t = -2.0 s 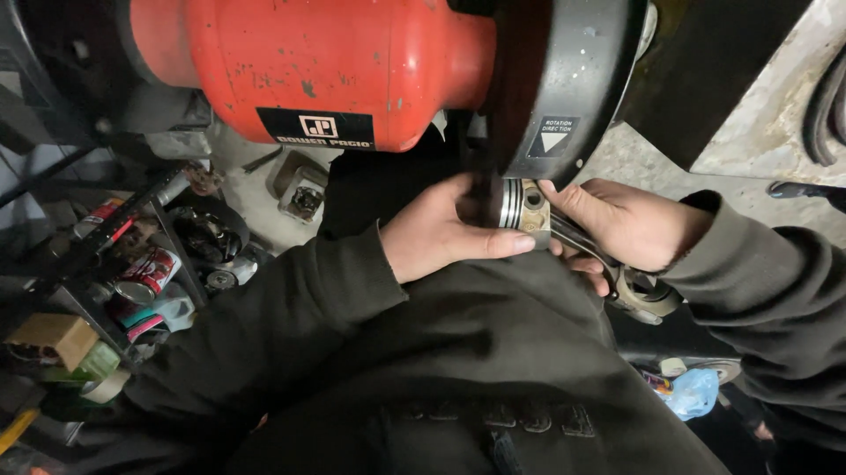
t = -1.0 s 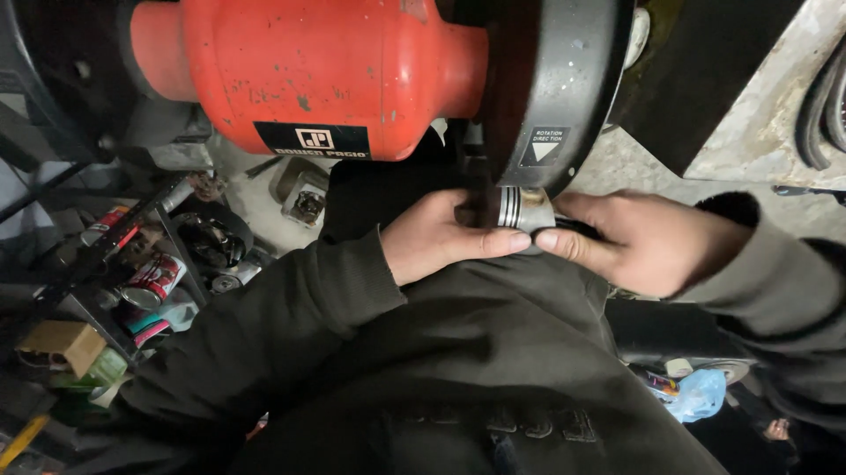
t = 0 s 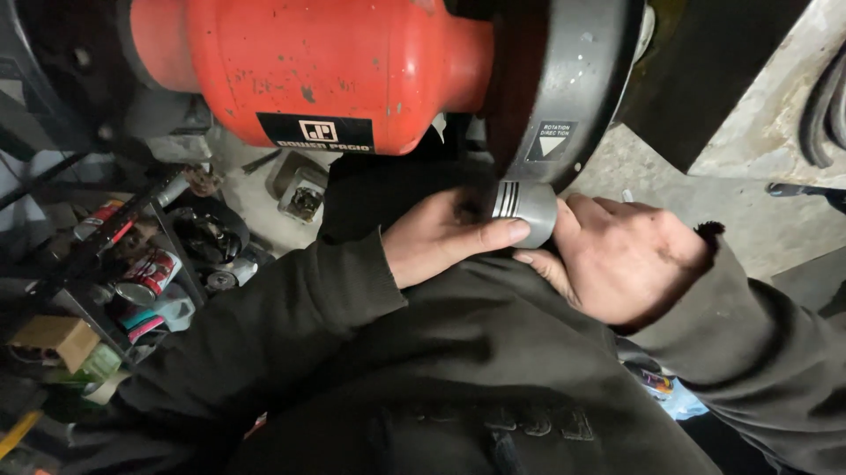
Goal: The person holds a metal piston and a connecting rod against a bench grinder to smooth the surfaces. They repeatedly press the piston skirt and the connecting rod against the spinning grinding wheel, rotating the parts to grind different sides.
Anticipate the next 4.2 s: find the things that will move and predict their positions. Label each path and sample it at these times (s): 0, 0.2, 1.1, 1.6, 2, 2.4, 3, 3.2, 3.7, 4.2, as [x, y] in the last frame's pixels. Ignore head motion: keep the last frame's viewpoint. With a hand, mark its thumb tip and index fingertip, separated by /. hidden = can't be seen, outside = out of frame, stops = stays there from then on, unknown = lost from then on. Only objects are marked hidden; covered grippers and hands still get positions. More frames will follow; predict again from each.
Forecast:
left hand: [515, 232]/[529, 209] [515, 233]/[529, 211] [517, 243]/[530, 226] [523, 264]/[516, 180] [515, 244]/[497, 178] [521, 240]/[506, 183] [520, 241]/[529, 195] [520, 244]/[527, 196] [525, 244]/[528, 195] [518, 224]/[528, 202]
right hand: [521, 260]/[551, 204] [529, 254]/[549, 200] [543, 210]/[559, 235] [573, 202]/[584, 268] [528, 279]/[563, 216] [542, 251]/[574, 207] [543, 234]/[542, 198] [548, 227]/[547, 215] [556, 205]/[578, 250] [536, 252]/[572, 237]

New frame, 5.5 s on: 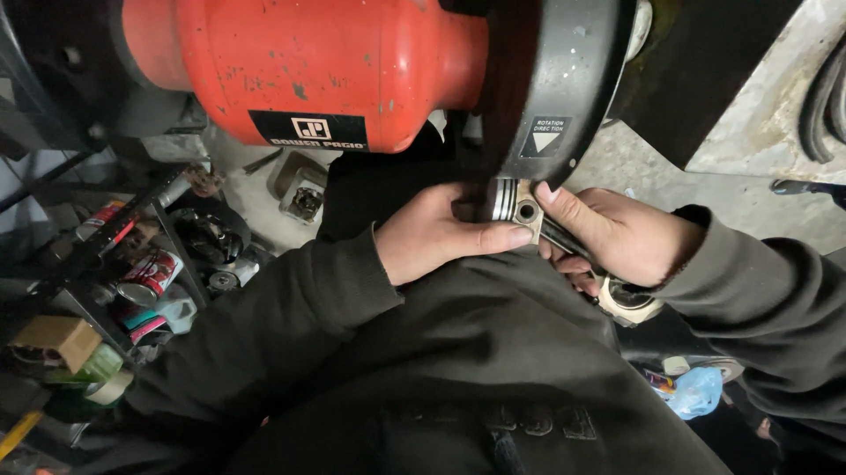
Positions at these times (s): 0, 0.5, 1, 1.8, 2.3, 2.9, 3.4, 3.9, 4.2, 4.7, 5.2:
left hand: [516, 236]/[528, 210] [518, 224]/[534, 210] [520, 221]/[534, 211] [515, 220]/[532, 203] [509, 236]/[531, 202] [510, 234]/[515, 194] [504, 222]/[508, 190] [507, 213]/[524, 199] [496, 204]/[519, 197] [509, 224]/[527, 205] [513, 223]/[533, 207]
right hand: [550, 190]/[560, 262] [541, 179]/[554, 260] [539, 181]/[553, 259] [522, 237]/[518, 212] [539, 218]/[555, 245] [531, 216]/[574, 260] [521, 252]/[566, 206] [519, 244]/[563, 215] [515, 241]/[560, 217] [521, 233]/[568, 226] [540, 223]/[561, 242]

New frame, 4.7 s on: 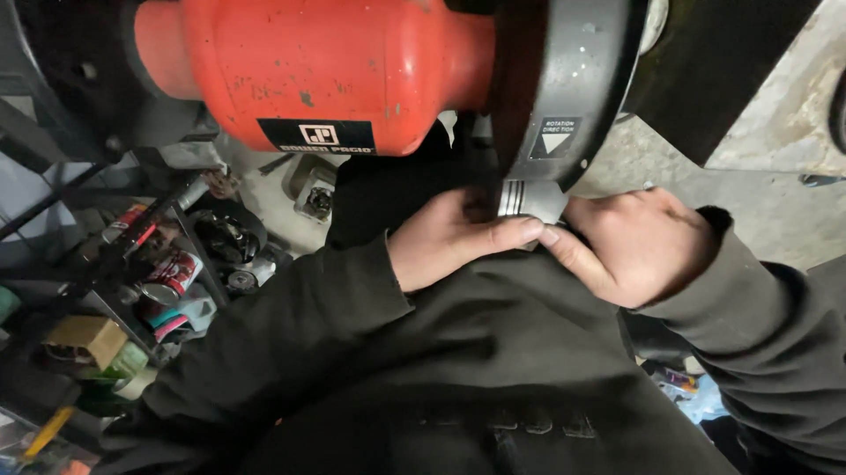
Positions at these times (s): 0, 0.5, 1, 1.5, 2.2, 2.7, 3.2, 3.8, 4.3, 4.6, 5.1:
metal piston with connecting rod: [535, 208] [537, 212] [542, 215] [536, 218] [530, 211] [540, 214] [541, 208] [523, 200] [515, 196] [495, 187] [523, 199]
left hand: [526, 232]/[544, 212] [530, 232]/[550, 214] [535, 239]/[552, 223] [525, 248]/[534, 199] [517, 233]/[527, 208] [526, 228]/[545, 218] [519, 214]/[546, 214] [503, 212]/[525, 210] [494, 207]/[519, 211] [484, 203]/[504, 198] [506, 221]/[518, 208]
right hand: [538, 240]/[586, 232] [557, 230]/[579, 248] [561, 220]/[570, 249] [566, 205]/[582, 271] [527, 262]/[557, 206] [540, 254]/[544, 219] [532, 244]/[541, 220] [518, 244]/[541, 215] [510, 240]/[523, 222] [495, 237]/[521, 209] [519, 247]/[546, 206]

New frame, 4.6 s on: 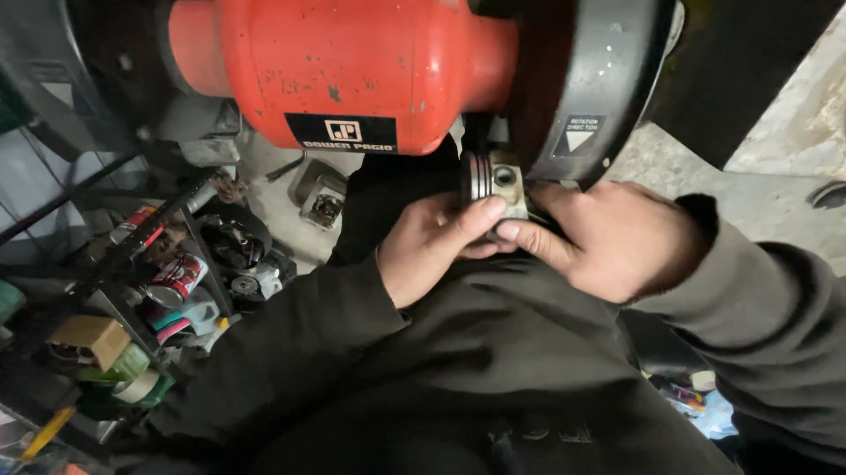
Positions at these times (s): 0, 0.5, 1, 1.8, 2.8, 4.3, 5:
metal piston with connecting rod: [500, 191] [527, 204] [531, 212] [503, 205] [513, 210] [540, 212] [537, 216]
left hand: [489, 207]/[508, 203] [510, 225]/[522, 213] [515, 235]/[526, 210] [490, 227]/[499, 202] [499, 243]/[505, 197] [525, 257]/[535, 200] [518, 265]/[528, 198]
right hand: [500, 239]/[525, 214] [523, 251]/[549, 212] [526, 259]/[554, 217] [508, 254]/[542, 207] [516, 260]/[555, 217] [534, 260]/[574, 227] [533, 249]/[565, 210]

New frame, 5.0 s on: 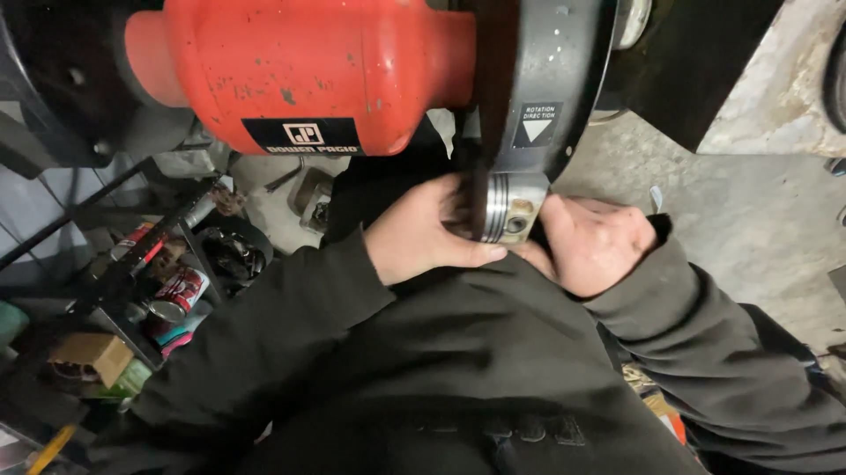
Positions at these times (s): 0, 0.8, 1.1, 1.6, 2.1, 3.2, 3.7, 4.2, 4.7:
metal piston with connecting rod: [513, 210] [506, 205] [504, 205] [503, 203] [508, 204] [522, 261] [517, 206] [483, 190] [521, 199]
left hand: [494, 259]/[505, 192] [501, 246]/[510, 196] [496, 250]/[505, 195] [498, 250]/[504, 194] [505, 253]/[507, 192] [500, 311]/[516, 207] [507, 244]/[511, 192] [478, 213]/[482, 175] [516, 210]/[522, 184]
right hand: [510, 243]/[540, 203] [505, 246]/[546, 222] [505, 243]/[541, 216] [509, 241]/[546, 220] [517, 239]/[547, 216] [542, 267]/[557, 253] [521, 252]/[556, 225] [496, 238]/[540, 212] [517, 243]/[548, 198]

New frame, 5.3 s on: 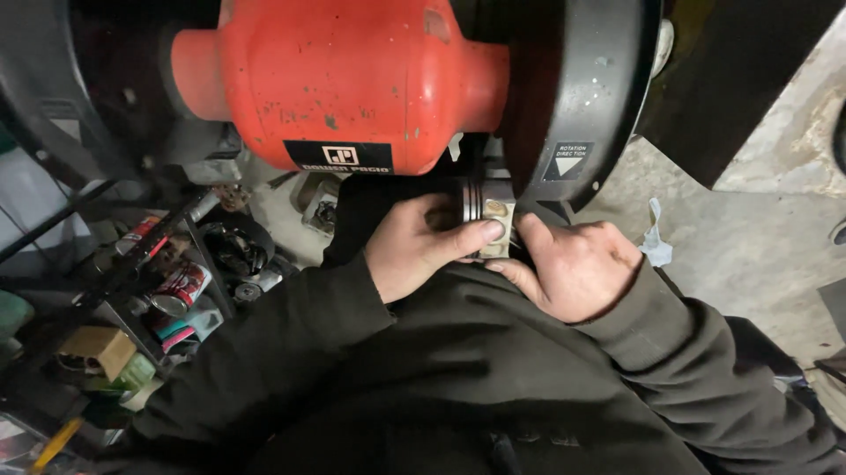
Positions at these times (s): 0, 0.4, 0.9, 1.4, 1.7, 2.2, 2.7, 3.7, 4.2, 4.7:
metal piston with connecting rod: [490, 219] [518, 229] [509, 230] [501, 228] [511, 231] [503, 240] [496, 237] [490, 240] [483, 234] [501, 248]
left hand: [490, 232]/[491, 216] [516, 224]/[527, 210] [500, 217]/[519, 219] [490, 237]/[503, 240] [498, 251]/[506, 242] [492, 255]/[487, 226] [476, 230]/[481, 226] [477, 230]/[487, 223] [468, 235]/[474, 211] [488, 301]/[486, 201]
right hand: [496, 269]/[527, 233] [520, 266]/[553, 235] [514, 270]/[539, 228] [519, 253]/[517, 228] [515, 243]/[507, 236] [526, 284]/[532, 263] [503, 267]/[533, 213] [514, 286]/[539, 242] [507, 288]/[544, 245] [528, 292]/[543, 235]

